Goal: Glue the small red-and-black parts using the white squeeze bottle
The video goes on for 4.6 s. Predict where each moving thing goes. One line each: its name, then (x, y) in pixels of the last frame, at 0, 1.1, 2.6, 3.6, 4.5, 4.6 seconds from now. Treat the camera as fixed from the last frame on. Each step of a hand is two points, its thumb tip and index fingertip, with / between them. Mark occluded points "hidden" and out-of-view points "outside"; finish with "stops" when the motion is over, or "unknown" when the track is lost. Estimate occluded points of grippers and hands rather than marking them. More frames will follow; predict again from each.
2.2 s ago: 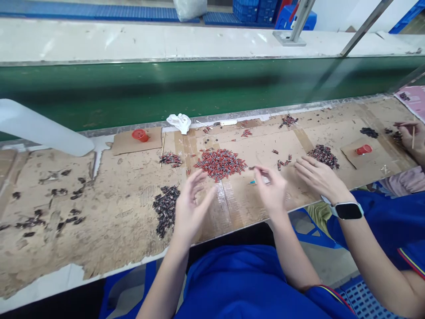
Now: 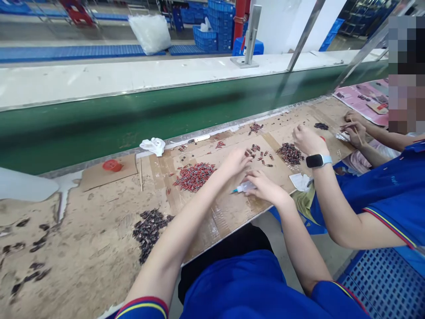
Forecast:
small white squeeze bottle with blue tip: (246, 186) (235, 183) (208, 195) (223, 193) (220, 203) (220, 203)
small red patterned part: hidden hidden hidden hidden (201, 185) (198, 194)
left hand: (248, 157)/(249, 155) (185, 211)/(197, 209) (187, 212)/(188, 212) (187, 214)/(188, 214) (191, 208)/(191, 206) (191, 207)/(190, 204)
right hand: (246, 193)/(241, 183) (239, 181)/(236, 182) (204, 197)/(207, 201) (221, 190)/(228, 179) (205, 185)/(200, 185) (200, 194)/(194, 191)

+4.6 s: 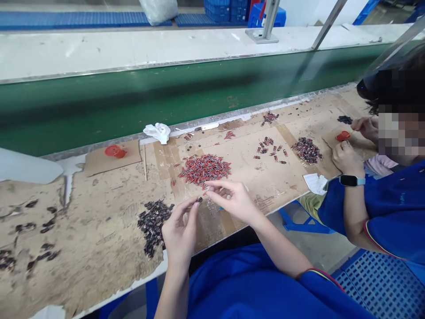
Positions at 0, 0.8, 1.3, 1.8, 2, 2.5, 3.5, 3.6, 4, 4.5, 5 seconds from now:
small white squeeze bottle with blue tip: (228, 203) (228, 203) (231, 199) (235, 195) (233, 194) (251, 183) (217, 192) (217, 192) (219, 192) (226, 190) (240, 190)
small black part: (200, 199) (200, 203) (223, 193) hidden hidden hidden hidden hidden hidden hidden hidden
small red patterned part: (205, 192) (200, 202) (223, 192) hidden hidden hidden hidden hidden hidden hidden hidden
left hand: (196, 205)/(195, 200) (198, 208)/(198, 204) (223, 200)/(206, 182) (170, 202)/(174, 205) (176, 202)/(179, 203) (197, 207)/(205, 202) (196, 205)/(196, 200) (196, 205)/(197, 200) (196, 205)/(195, 200) (196, 205)/(197, 201) (195, 203)/(197, 203)
right hand: (207, 192)/(201, 189) (202, 204)/(197, 205) (226, 191)/(222, 186) (239, 197)/(238, 178) (232, 202)/(230, 189) (248, 183)/(247, 177) (212, 192)/(217, 195) (213, 191)/(217, 195) (215, 191)/(218, 194) (223, 189)/(225, 190) (229, 170)/(229, 172)

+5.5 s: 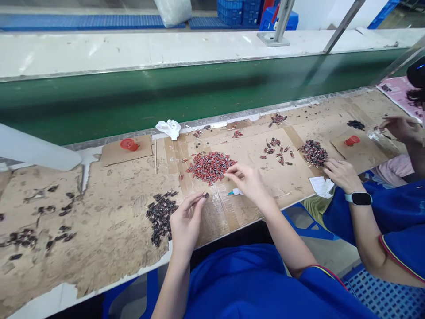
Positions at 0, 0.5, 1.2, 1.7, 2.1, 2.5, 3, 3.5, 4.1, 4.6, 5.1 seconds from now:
small white squeeze bottle with blue tip: (238, 191) (238, 191) (238, 191) (238, 191) (246, 187) (237, 193) (228, 195) (228, 195) (232, 194) (235, 197) (235, 197)
small black part: (206, 195) (209, 198) (212, 201) (253, 176) (263, 157) stops
small red patterned part: (224, 175) (209, 198) (213, 200) (253, 175) hidden hidden hidden hidden hidden hidden hidden
small black part: hidden hidden hidden hidden hidden (208, 207) (209, 207) (209, 207) (208, 207) (205, 205) (203, 198)
left hand: (203, 199)/(203, 195) (207, 203)/(207, 199) (212, 204)/(209, 201) (220, 196)/(205, 177) (180, 213)/(184, 214) (206, 208)/(208, 208) (205, 210)/(207, 205) (206, 209)/(206, 208) (205, 209)/(207, 206) (201, 207)/(201, 206) (203, 201)/(202, 198)
right hand: (225, 175)/(223, 178) (214, 198)/(205, 201) (213, 202)/(208, 200) (254, 177)/(251, 174) (244, 195)/(244, 184) (232, 199)/(234, 192) (223, 194)/(231, 198) (224, 193)/(231, 197) (229, 191)/(232, 194) (230, 174)/(230, 176) (226, 176)/(224, 176)

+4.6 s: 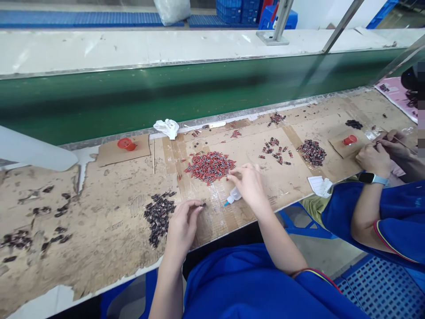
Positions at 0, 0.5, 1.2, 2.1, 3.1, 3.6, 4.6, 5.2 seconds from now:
small white squeeze bottle with blue tip: (234, 195) (234, 195) (234, 195) (234, 195) (251, 184) (231, 188) (223, 190) (235, 184)
small black part: (203, 205) (202, 197) (205, 193) (236, 180) (278, 176) stops
small red patterned part: hidden (223, 176) (206, 192) (236, 179) (278, 176) stops
left hand: (199, 206)/(200, 206) (201, 200)/(200, 198) (202, 197)/(203, 194) (209, 195)/(201, 177) (196, 203)/(199, 204) (200, 204)/(203, 203) stops
right hand: (228, 174)/(229, 175) (225, 175)/(223, 176) (206, 191)/(201, 193) (242, 180)/(237, 177) (253, 183)/(249, 179) (231, 184)/(230, 187) (221, 190)/(228, 194) (236, 184)/(239, 185)

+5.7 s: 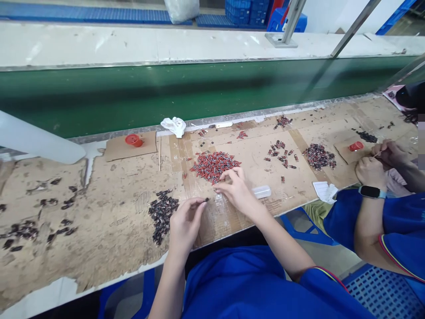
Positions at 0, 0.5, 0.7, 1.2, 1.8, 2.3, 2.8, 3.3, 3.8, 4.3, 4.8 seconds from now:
small white squeeze bottle with blue tip: (259, 192) (259, 192) (259, 192) (259, 192) (259, 192) (257, 193) (258, 191) (233, 197) (230, 197) (230, 197) (243, 193)
small black part: (206, 199) (205, 197) (207, 197) (210, 199) (245, 183) hidden hidden hidden hidden hidden hidden
small red patterned part: (214, 187) (208, 194) (207, 195) (211, 198) (245, 183) hidden hidden hidden hidden hidden hidden
left hand: (203, 203)/(203, 202) (203, 201)/(204, 198) (205, 202)/(206, 199) (210, 204)/(209, 199) (226, 199)/(222, 182) (172, 199)/(178, 203) (209, 203)/(210, 202) stops
right hand: (218, 189)/(215, 189) (209, 193)/(207, 195) (206, 196)/(206, 197) (209, 200)/(210, 200) (253, 182)/(249, 181) (253, 197)/(254, 188) (252, 187)/(251, 187) (229, 193)/(232, 197) (227, 195)/(230, 199) (228, 195)/(231, 200) (238, 192)/(240, 186)

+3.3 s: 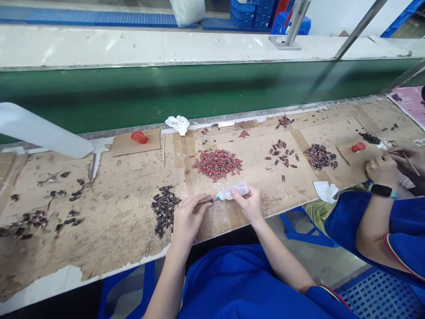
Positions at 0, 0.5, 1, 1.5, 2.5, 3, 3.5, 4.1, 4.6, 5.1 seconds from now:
small white squeeze bottle with blue tip: (233, 191) (230, 191) (230, 191) (243, 189) (252, 187) (252, 187) (252, 187) (252, 187) (252, 187) (243, 190)
small black part: (212, 201) (211, 200) (211, 200) (212, 200) (208, 196) (213, 195) (213, 197) (216, 196) (238, 186) hidden
small red patterned part: hidden hidden hidden hidden (218, 192) (215, 194) (214, 196) (217, 195) (239, 186) hidden
left hand: (210, 202)/(210, 198) (210, 200)/(209, 199) (210, 202)/(209, 199) (209, 200)/(211, 200) (208, 199)/(208, 196) (211, 200)/(212, 196) (211, 201)/(214, 198) (217, 198)/(216, 196) (213, 191)/(208, 174) (173, 182)/(179, 182)
right hand: (230, 189)/(233, 194) (227, 191)/(230, 196) (229, 191)/(232, 197) (238, 188)/(240, 184) (219, 187)/(218, 190) (216, 190)/(215, 195) (213, 194)/(215, 198) (217, 196)/(215, 200) (245, 186)/(242, 187) (248, 192)/(240, 184)

